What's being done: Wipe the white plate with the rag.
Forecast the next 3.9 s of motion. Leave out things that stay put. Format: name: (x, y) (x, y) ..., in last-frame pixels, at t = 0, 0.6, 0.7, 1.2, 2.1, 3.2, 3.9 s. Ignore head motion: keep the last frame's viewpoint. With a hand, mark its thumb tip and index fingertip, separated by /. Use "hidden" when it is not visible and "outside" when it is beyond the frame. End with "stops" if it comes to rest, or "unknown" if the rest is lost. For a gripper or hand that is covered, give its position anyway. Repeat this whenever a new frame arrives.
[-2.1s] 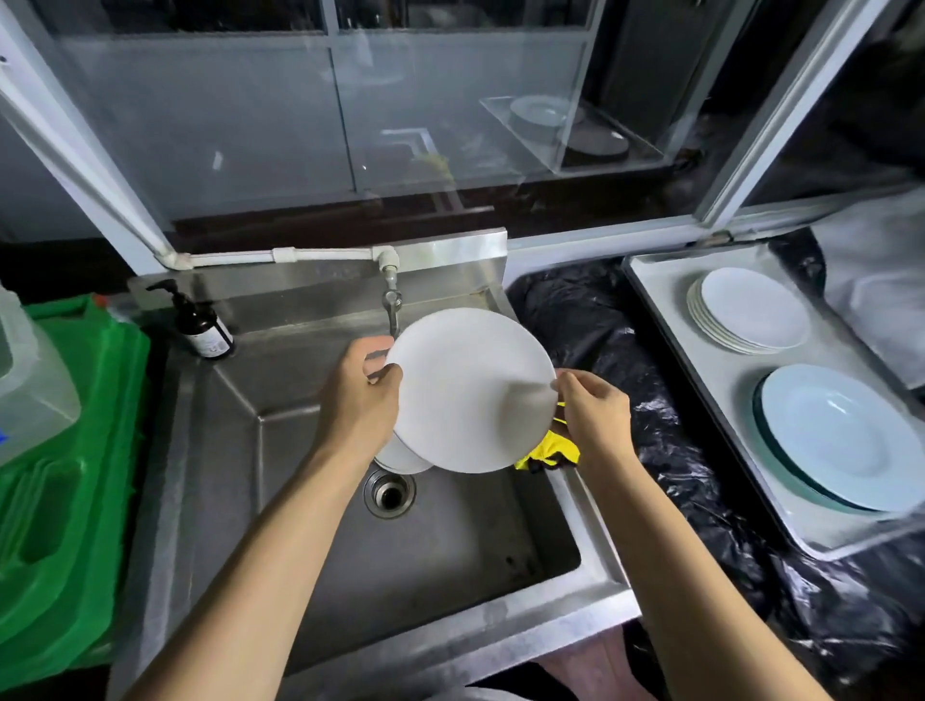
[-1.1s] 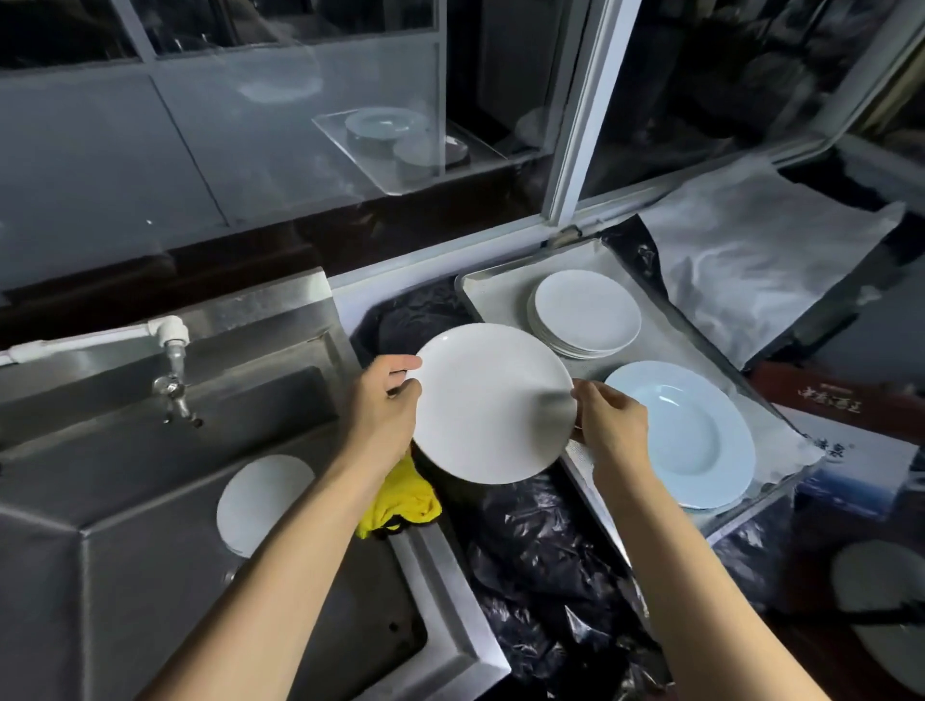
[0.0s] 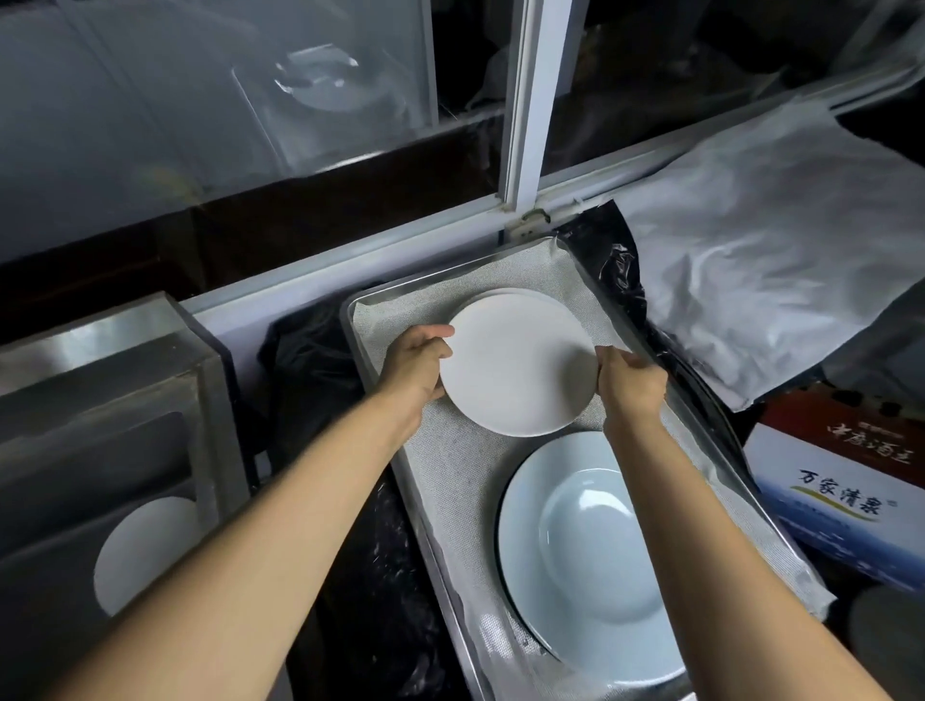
small white plate: (519, 364) (517, 349) (516, 349) (517, 346) (517, 346) (517, 346) hidden
left hand: (446, 354)/(458, 332) (456, 346)/(459, 330) (460, 348)/(462, 333) (451, 359)/(465, 333) (206, 488)/(229, 448) outside outside
right hand: (601, 357)/(599, 371) (595, 335)/(585, 347) (595, 336)/(582, 347) (566, 342)/(565, 319) (325, 443)/(311, 410) outside (46, 659)/(42, 635)

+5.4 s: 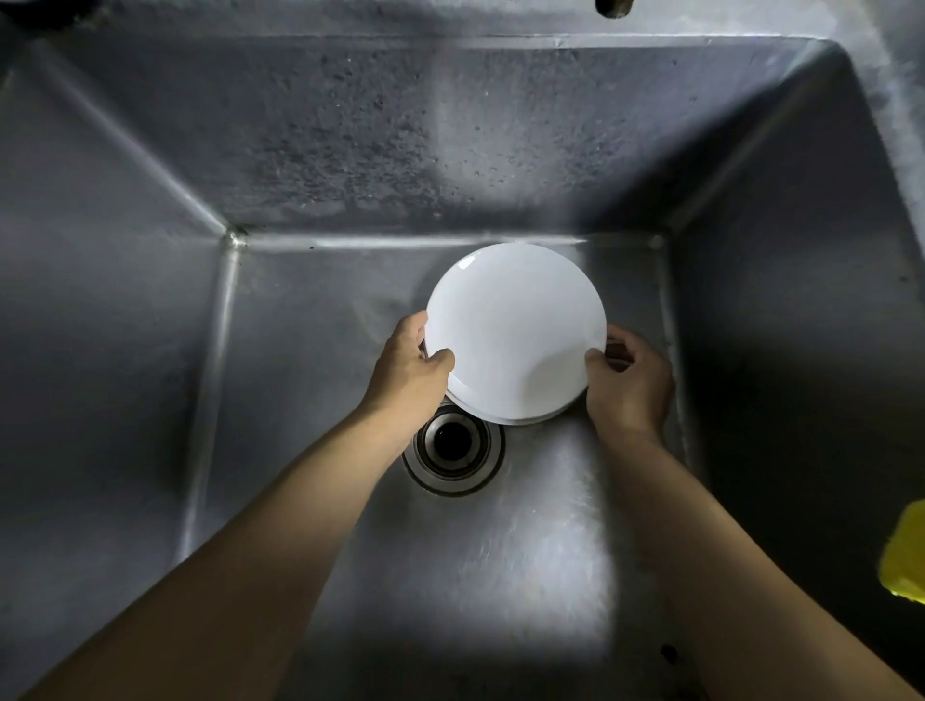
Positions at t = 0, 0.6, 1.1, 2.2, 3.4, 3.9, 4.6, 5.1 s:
small white plate: (515, 331) (515, 333) (479, 341) (453, 457) outside hidden hidden hidden
yellow rag: (906, 554) (906, 554) (906, 554) (906, 554) outside hidden hidden hidden
left hand: (447, 365)/(451, 325) (435, 366)/(433, 321) (372, 410)/(377, 354) (228, 464)/(246, 429) unknown
right hand: (596, 354)/(595, 334) (601, 355)/(607, 330) (595, 370)/(603, 340) (622, 515)/(636, 478) outside unknown

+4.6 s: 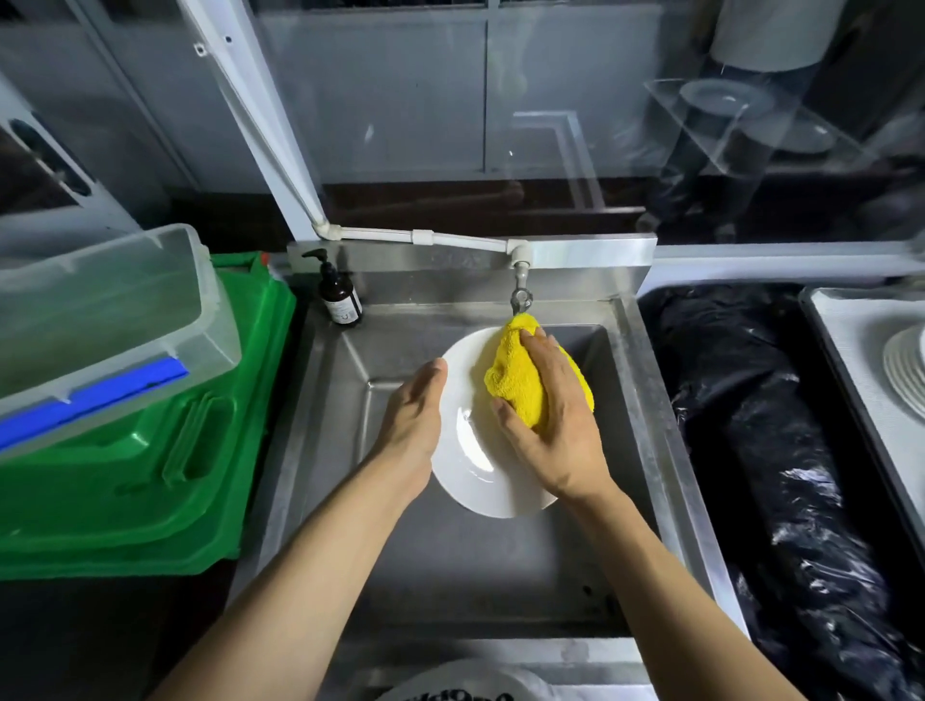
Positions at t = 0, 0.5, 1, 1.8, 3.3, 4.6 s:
small white plate: (494, 425) (503, 419) (505, 405) (503, 405) (492, 399) (477, 405)
yellow rag: (529, 370) (520, 345) (489, 374) (505, 347) (479, 421) (533, 468)
left hand: (444, 364)/(446, 363) (436, 359)/(451, 359) (438, 356)/(445, 354) (432, 347)/(442, 348) (416, 348)/(422, 350) (420, 359)/(431, 363)
right hand: (498, 405)/(522, 339) (478, 397)/(484, 346) (462, 422)/(469, 366) (463, 411)/(474, 354) (444, 489)/(445, 422) (507, 455)/(506, 442)

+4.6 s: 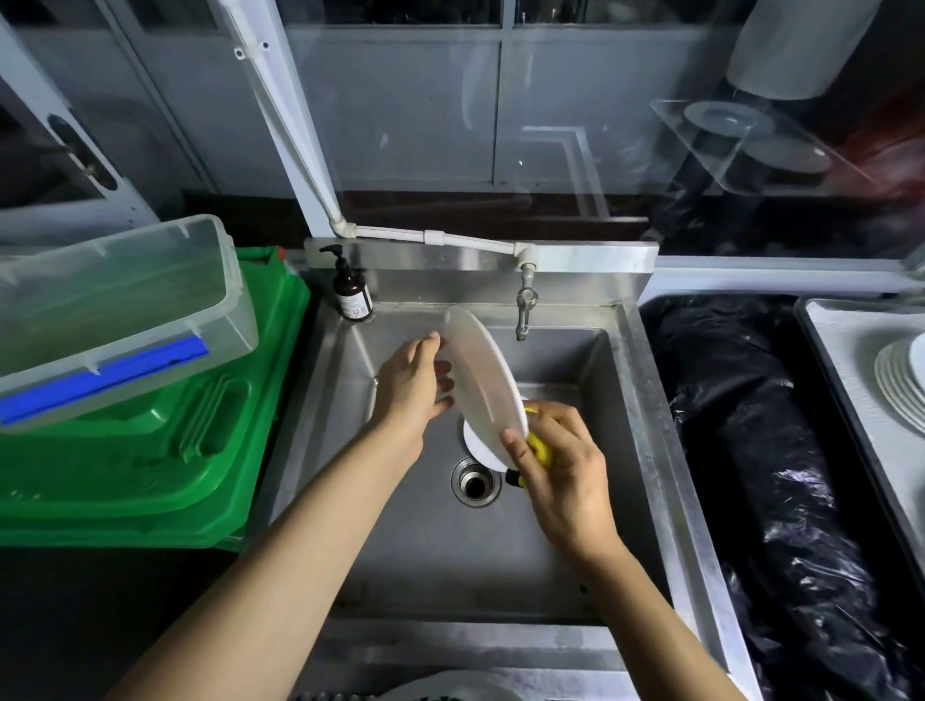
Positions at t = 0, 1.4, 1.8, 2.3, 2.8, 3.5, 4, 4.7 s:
small white plate: (484, 384) (480, 384) (489, 396) (478, 388) (474, 390) (480, 378) stops
yellow rag: (535, 448) (595, 426) (555, 341) (518, 326) (501, 326) (555, 359) (512, 415) (504, 393)
left hand: (432, 342)/(442, 346) (449, 358)/(445, 360) (462, 338)/(462, 367) (454, 322)/(472, 334) (451, 327)/(471, 344) (434, 315)/(451, 325) (432, 308)/(443, 320) (440, 308)/(449, 328)
right hand: (511, 431)/(510, 420) (621, 395)/(613, 389) (549, 340)/(567, 304) (510, 348)/(520, 304) (489, 343)/(498, 305) (556, 364)/(558, 345) (491, 457)/(506, 405) (481, 446)/(486, 396)

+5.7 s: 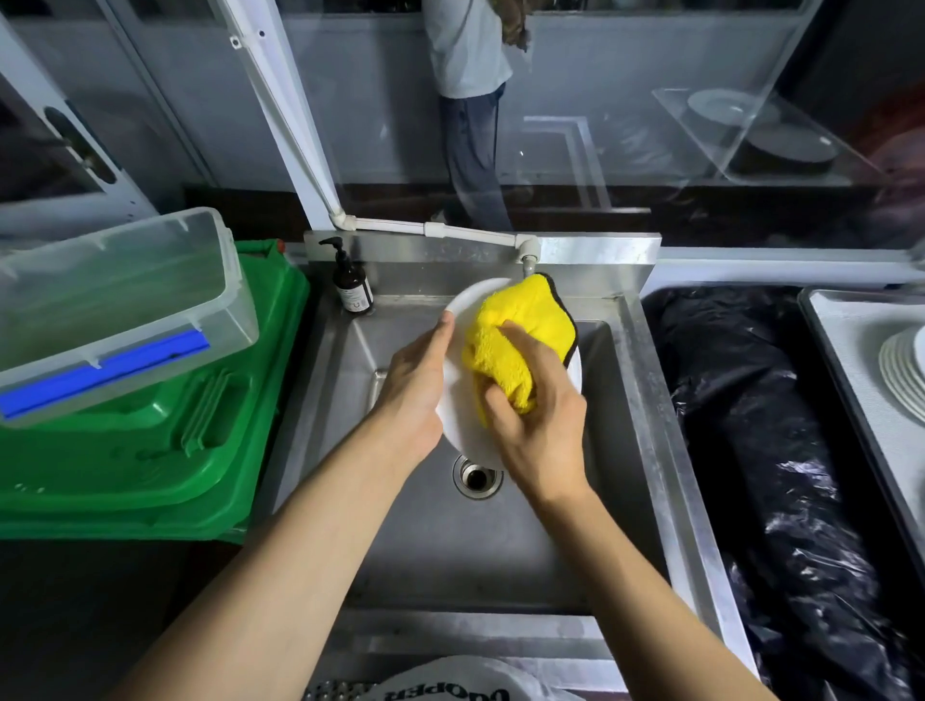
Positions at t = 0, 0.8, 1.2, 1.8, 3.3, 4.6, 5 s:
small white plate: (503, 373) (486, 365) (484, 351) (494, 362) (597, 424) (608, 464) (703, 463)
yellow rag: (519, 337) (567, 343) (531, 417) (531, 425) (685, 553) stops
left hand: (455, 310)/(469, 322) (426, 308)/(440, 318) (417, 306)/(431, 315) (434, 322)/(444, 334) (519, 377)/(528, 386) (524, 427)/(539, 415) (602, 422)/(617, 412)
right hand: (491, 381)/(504, 332) (571, 344)/(570, 319) (527, 450)/(545, 402) (520, 473)/(532, 421) (642, 474)/(642, 435) (698, 479)/(676, 447) (787, 487)/(776, 458)

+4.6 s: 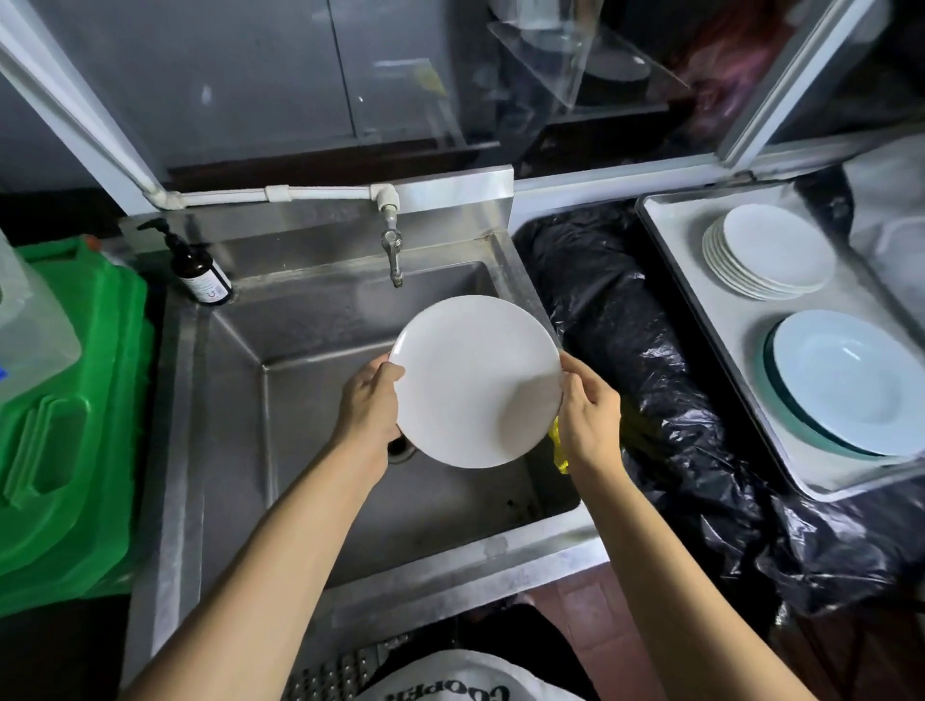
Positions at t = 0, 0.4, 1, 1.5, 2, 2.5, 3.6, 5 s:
small white plate: (476, 382) (533, 362) (664, 327) (730, 295) (749, 267) (743, 260) (753, 245) (753, 245)
left hand: (400, 370)/(413, 355) (472, 347)/(484, 334) (652, 293)/(654, 285) (732, 255)/(729, 249) (754, 235)/(761, 238) (752, 238)/(731, 252) (701, 259)/(713, 244) (372, 383)/(386, 364)
right hand: (565, 377)/(539, 353) (635, 364)/(624, 342) (791, 315)/(786, 298) (863, 281)/(851, 271) (854, 248)/(844, 246) (844, 236)/(840, 235) (752, 240)/(740, 225) (467, 376)/(458, 365)

